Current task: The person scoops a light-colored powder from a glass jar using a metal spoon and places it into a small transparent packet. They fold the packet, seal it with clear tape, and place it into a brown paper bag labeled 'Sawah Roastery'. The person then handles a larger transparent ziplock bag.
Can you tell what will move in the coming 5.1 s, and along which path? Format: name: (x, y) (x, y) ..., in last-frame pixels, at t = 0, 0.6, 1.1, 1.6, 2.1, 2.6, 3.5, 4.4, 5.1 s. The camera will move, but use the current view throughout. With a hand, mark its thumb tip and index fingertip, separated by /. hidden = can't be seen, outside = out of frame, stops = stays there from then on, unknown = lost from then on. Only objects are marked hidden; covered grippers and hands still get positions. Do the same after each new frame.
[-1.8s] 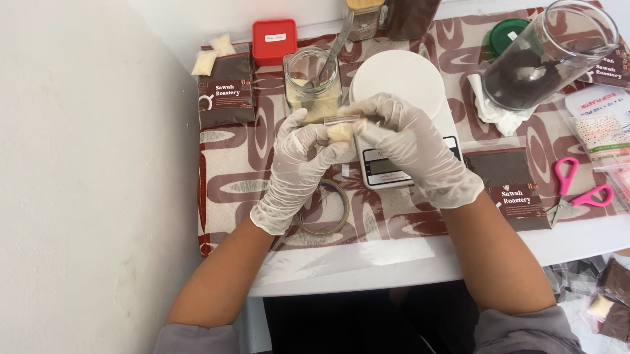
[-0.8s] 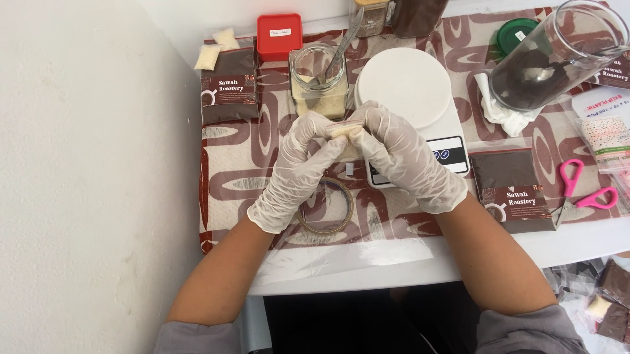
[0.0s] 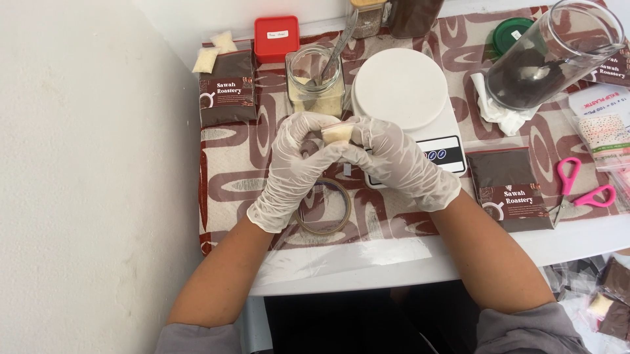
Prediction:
small clear packet of cream powder: (338, 134) (344, 131) (352, 132) (352, 139) (353, 143) (355, 140) (349, 141) (497, 164) (498, 168)
roll of clear tape with blue core: (323, 206) (323, 206) (323, 206) (323, 206) (323, 206) (323, 206) (323, 206) (323, 206) (354, 228)
left hand: (336, 141)/(334, 130) (335, 140)/(330, 153) (348, 153)/(347, 155) (350, 158)/(351, 157) (354, 165)/(351, 161) (352, 161)/(349, 162) (367, 158)/(360, 158) (207, 162)/(246, 149) (297, 232)/(282, 204)
right hand: (331, 141)/(325, 135) (336, 133)/(323, 122) (347, 131)/(342, 134) (350, 135)/(355, 140) (365, 131)/(379, 148) (363, 127)/(356, 138) (350, 140)/(340, 140) (497, 141)/(504, 113) (370, 247)/(364, 239)

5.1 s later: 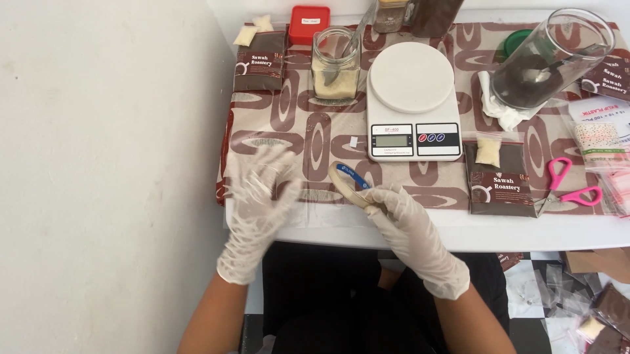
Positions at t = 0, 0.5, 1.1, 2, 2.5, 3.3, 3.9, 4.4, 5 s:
roll of clear tape with blue core: (352, 186) (358, 187) (367, 179) (362, 187) (339, 195) (341, 229) (338, 224) (364, 203) (369, 204)
pink-handled scissors: (564, 191) (564, 191) (564, 191) (572, 206) (575, 224) (397, 212) (567, 170) (551, 180) (551, 180)
left hand: (302, 182)/(294, 156) (354, 192)/(351, 179) (372, 184)/(366, 181) (333, 157)/(350, 161) (326, 147)/(350, 146) (345, 185)/(361, 183) (344, 195)/(362, 176) (372, 197)/(369, 188) (367, 193)/(369, 169)
right hand: (365, 209)/(361, 200) (365, 211)/(363, 202) (365, 200)/(365, 194) (585, 223)/(558, 176) (572, 229)/(573, 192) (421, 222)/(390, 186) (568, 185)/(576, 189) (429, 233)/(420, 231) (362, 221)/(361, 216)

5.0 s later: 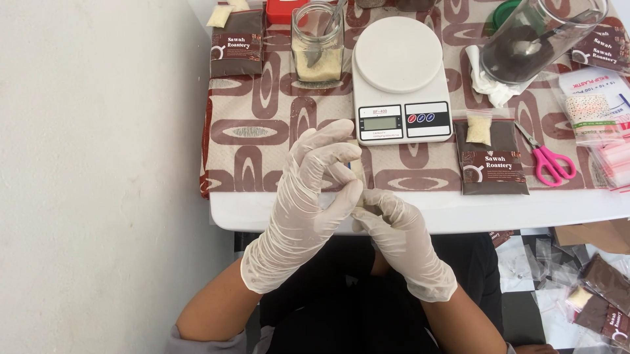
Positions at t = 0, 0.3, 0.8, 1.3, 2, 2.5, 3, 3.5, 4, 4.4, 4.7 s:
small clear packet of cream powder: (478, 128) (478, 128) (478, 128) (478, 128) (478, 128) (478, 128) (485, 131) (478, 153) (474, 153) (478, 161) (477, 164)
brown Sawah Roastery coffee bag: (491, 156) (491, 156) (491, 156) (491, 156) (491, 156) (491, 156) (500, 157) (478, 163) (483, 167) (478, 172) (474, 176)
roll of clear tape with blue core: (357, 192) (359, 189) (351, 180) (345, 182) (334, 178) stops
left hand: (355, 181)/(355, 156) (355, 178)/(358, 159) (342, 190)/(322, 151) (341, 204)/(249, 146) (347, 233)/(332, 152) (276, 153)/(251, 110) (349, 179)/(345, 140) (471, 129)/(472, 128) (478, 134)/(479, 130) (480, 136)/(481, 135) (482, 137)/(482, 134)
right hand: (352, 210)/(351, 204) (355, 217)/(363, 231) (351, 219)/(346, 205) (359, 216)/(356, 207) (349, 158)/(345, 167) (505, 115)/(505, 76) (495, 111)/(482, 77) (506, 141)/(492, 87) (506, 136)/(513, 73) (519, 140)/(519, 132) (513, 140)/(535, 159)

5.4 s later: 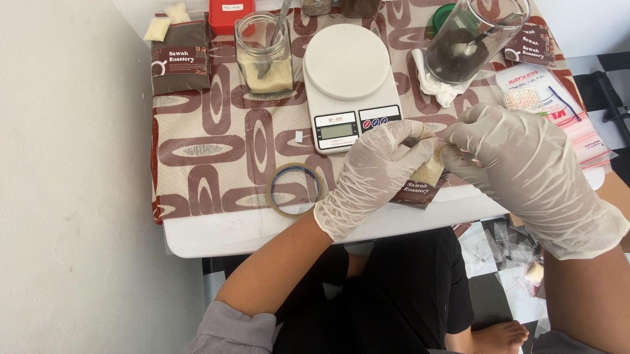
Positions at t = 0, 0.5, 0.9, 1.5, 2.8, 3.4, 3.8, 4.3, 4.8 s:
small clear packet of cream powder: (430, 165) (432, 165) (434, 164) (433, 170) (440, 158) (442, 153) (444, 105) stops
brown Sawah Roastery coffee bag: (423, 180) (424, 179) (427, 177) (426, 180) (444, 166) (459, 182) (446, 169) stops
left hand: (433, 140)/(439, 133) (432, 142)/(435, 141) (431, 144)/(433, 141) (435, 146)/(439, 137) (429, 133)/(430, 134) (438, 170)/(428, 140) (440, 252)/(440, 195) (427, 223)/(414, 183) (415, 211)/(397, 171)
right hand: (448, 138)/(474, 148) (448, 147)/(468, 129) (448, 139)/(537, 74) (453, 147)/(470, 86) (463, 151)/(447, 124) (456, 144)/(465, 118) (448, 165)/(467, 124) (435, 188)/(460, 142) (394, 196)/(416, 146)

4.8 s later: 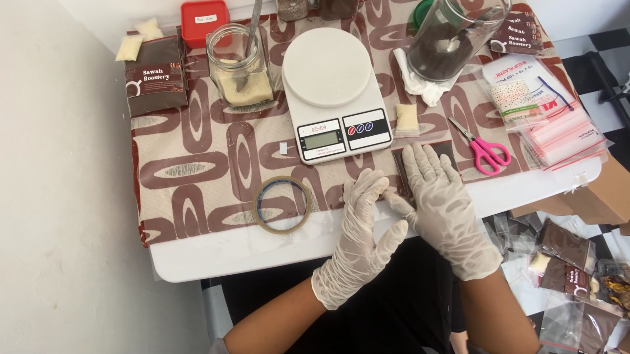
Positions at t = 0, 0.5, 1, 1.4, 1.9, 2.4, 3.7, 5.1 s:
small clear packet of cream powder: (407, 119) (407, 119) (407, 119) (407, 119) (400, 121) (415, 155) (351, 140) (146, 73)
brown Sawah Roastery coffee bag: (423, 177) (423, 177) (423, 177) (423, 177) (423, 177) (423, 177) (366, 179) (161, 95)
left hand: (405, 223)/(385, 182) (400, 222)/(383, 183) (397, 220)/(381, 184) (394, 220)/(379, 184) (395, 217)/(380, 183) (404, 223)/(390, 187) (359, 156)/(349, 128) (165, 95)/(131, 67)
right hand: (386, 203)/(405, 151) (407, 180)/(410, 135) (416, 172)/(407, 139) (421, 170)/(431, 130) (401, 126)/(391, 100) (436, 157)/(422, 146) (387, 165)/(374, 152) (183, 119)/(173, 72)

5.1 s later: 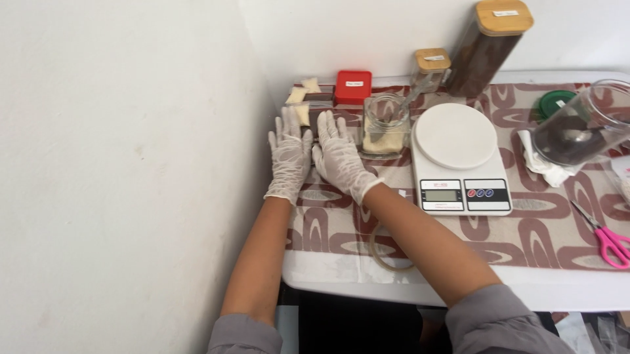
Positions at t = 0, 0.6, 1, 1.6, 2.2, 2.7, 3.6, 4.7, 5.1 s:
tall glass jar of ground coffee with spoon: (589, 124) (589, 124) (589, 124) (589, 124) (589, 124) (596, 122) outside (615, 137) (615, 137)
crumpled white tissue: (546, 166) (546, 166) (546, 166) (546, 166) (546, 166) (546, 166) (546, 166) (506, 123) (479, 142)
left hand: (308, 132)/(292, 109) (342, 229)/(323, 198) (342, 241)/(320, 210) (345, 242)/(313, 206) (324, 250)/(291, 219) (313, 264)/(284, 229) (311, 263)/(286, 228) (343, 189)/(356, 172) (371, 144)/(379, 137)
right hand: (316, 153)/(321, 117) (516, 252)/(522, 224) (487, 259)/(509, 230) (500, 263)/(528, 237) outside (550, 143)/outside (607, 136)/outside (505, 140)/(509, 107) (489, 149)/(482, 134)

